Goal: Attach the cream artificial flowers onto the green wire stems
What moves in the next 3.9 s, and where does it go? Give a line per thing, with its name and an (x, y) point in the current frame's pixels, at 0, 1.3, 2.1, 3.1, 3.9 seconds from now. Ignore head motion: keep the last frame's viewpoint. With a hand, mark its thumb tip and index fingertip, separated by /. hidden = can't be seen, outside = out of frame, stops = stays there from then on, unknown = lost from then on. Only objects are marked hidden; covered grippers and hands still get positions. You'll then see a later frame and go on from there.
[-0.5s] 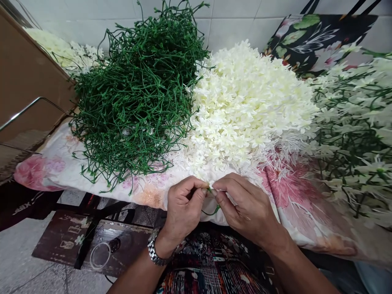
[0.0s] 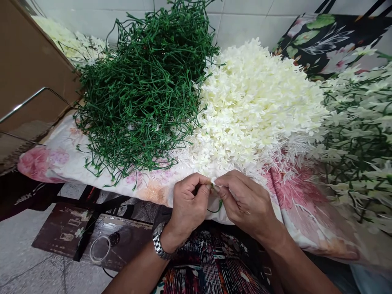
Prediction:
green wire stem: (213, 211) (217, 216) (207, 213) hidden (205, 179)
cream artificial flower: (214, 182) (217, 186) (190, 214) (205, 182) (193, 176)
left hand: (209, 184)/(213, 193) (210, 188)/(217, 197) (215, 210)/(221, 207) (204, 183)/(211, 185) (222, 185)/(216, 196)
right hand: (220, 184)/(215, 191) (225, 190)/(216, 196) (221, 221)/(207, 220) (279, 190)/(276, 194) (233, 186)/(229, 187)

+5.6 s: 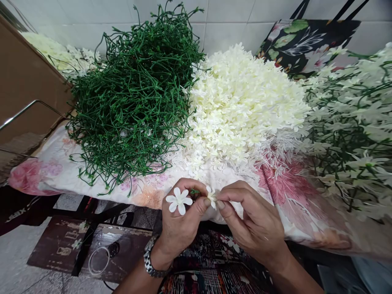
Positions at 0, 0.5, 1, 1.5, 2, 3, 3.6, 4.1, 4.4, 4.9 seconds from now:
green wire stem: (194, 194) (195, 195) (193, 196) (189, 192) (195, 195) (210, 200) (207, 197) (205, 197) (203, 200) (209, 202)
cream artificial flower: (179, 200) (175, 202) (176, 205) (173, 198) (180, 205) (200, 213) (200, 207) (202, 206) (193, 205) (201, 212)
left hand: (208, 196)/(207, 193) (206, 196)/(208, 195) (206, 197)/(208, 199) (203, 194)/(203, 198) (203, 196)/(216, 197) (198, 208)/(202, 221) (196, 206)/(195, 216) (196, 206)/(194, 215) (199, 204)/(194, 217) (198, 208)/(198, 220)
right hand: (221, 201)/(217, 201) (220, 203)/(214, 202) (215, 201)/(212, 204) (213, 205)/(210, 195) (220, 197)/(219, 199) (223, 198)/(215, 205) (216, 193)/(209, 201) (214, 193)/(208, 201) (211, 206)/(206, 191) (222, 200)/(215, 204)

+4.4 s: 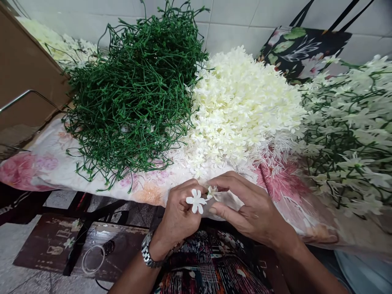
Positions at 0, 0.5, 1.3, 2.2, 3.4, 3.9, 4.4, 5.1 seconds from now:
green wire stem: (205, 196) (211, 198) (212, 199) (208, 197) (210, 194) (200, 194) (207, 193) (231, 199)
cream artificial flower: (196, 201) (203, 208) (209, 210) (194, 201) (202, 199) (184, 194) (192, 193) (265, 207)
cream artificial flower: (213, 193) (216, 195) (212, 194) (215, 199) (213, 190) (210, 193) (213, 192) (276, 198)
left hand: (201, 200)/(197, 212) (200, 204)/(201, 216) (197, 210)/(200, 213) (207, 198)/(214, 210) (204, 195)/(211, 203) (207, 193)/(208, 196) (210, 193)/(210, 204) (227, 214)/(221, 170)
right hand: (213, 201)/(209, 187) (224, 196)/(217, 200) (220, 198)/(214, 202) (223, 202)/(216, 201) (220, 192)/(213, 197) (230, 198)/(227, 191) (221, 194)/(216, 198) (274, 190)/(267, 198)

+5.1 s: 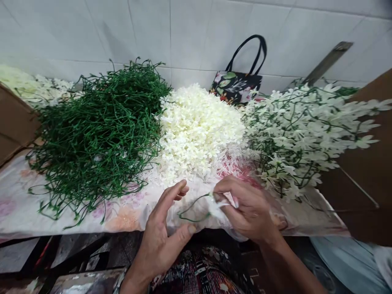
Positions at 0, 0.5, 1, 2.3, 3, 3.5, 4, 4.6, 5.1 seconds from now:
left hand: (191, 222)/(183, 184) (184, 205)/(187, 200) (220, 189)/(224, 193) (242, 167)/(237, 173) (240, 173)/(237, 177) (233, 175)/(232, 176) (224, 165)/(222, 165) (228, 147)/(230, 142) (219, 147)/(222, 147)
right hand: (220, 194)/(216, 201) (314, 175)/(296, 165) (245, 187)/(238, 183) (269, 188)/(265, 186) (262, 191)/(257, 188) (251, 188)/(242, 184) (250, 185)/(242, 184) (251, 184)/(244, 185) (247, 188)/(242, 184)

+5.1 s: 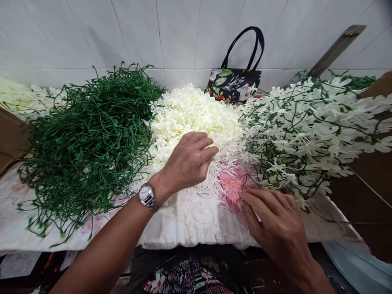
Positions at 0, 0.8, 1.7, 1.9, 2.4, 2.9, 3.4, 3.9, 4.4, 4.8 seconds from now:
cream artificial flower: hidden hidden (169, 223) (170, 220) (172, 220) (171, 224) (171, 225) (173, 234) (173, 239) (167, 239)
left hand: (210, 156)/(215, 155) (168, 212)/(179, 211) (168, 217)/(173, 221) (169, 215)/(175, 219) (170, 215)/(176, 213) (166, 224)/(175, 216) (166, 224)/(174, 222) (167, 234)/(176, 237) (173, 236)/(177, 238) (170, 235)/(167, 236)
right hand: (244, 200)/(238, 196) (202, 178)/(198, 182) (206, 194)/(206, 200) (203, 198)/(203, 206) (182, 224)/(178, 230) (179, 221)/(176, 227) (177, 222)/(173, 226) (179, 228)/(175, 224) (180, 232)/(176, 227) (175, 240)/(171, 238)

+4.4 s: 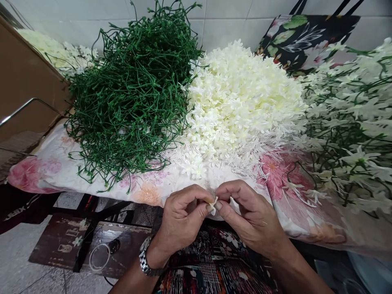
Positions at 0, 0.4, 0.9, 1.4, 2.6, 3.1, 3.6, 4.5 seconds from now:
cream artificial flower: (213, 207) (207, 206) (207, 206) (203, 205) (201, 199) (212, 192) (211, 194) (217, 198)
green wire stem: hidden hidden hidden hidden hidden hidden (164, 165) (210, 197)
left hand: (212, 204)/(217, 206) (211, 202)/(206, 203) (209, 205)/(205, 201) (208, 202)/(204, 197) (195, 196)/(200, 204) (173, 182)/(182, 177) (156, 177)/(168, 173) (194, 221)/(211, 213)
right hand: (219, 202)/(215, 197) (216, 208)/(214, 205) (219, 206)/(209, 204) (215, 207)/(208, 211) (202, 211)/(202, 181) (216, 194)/(212, 197) (216, 195)/(210, 196) (217, 198)/(216, 202)

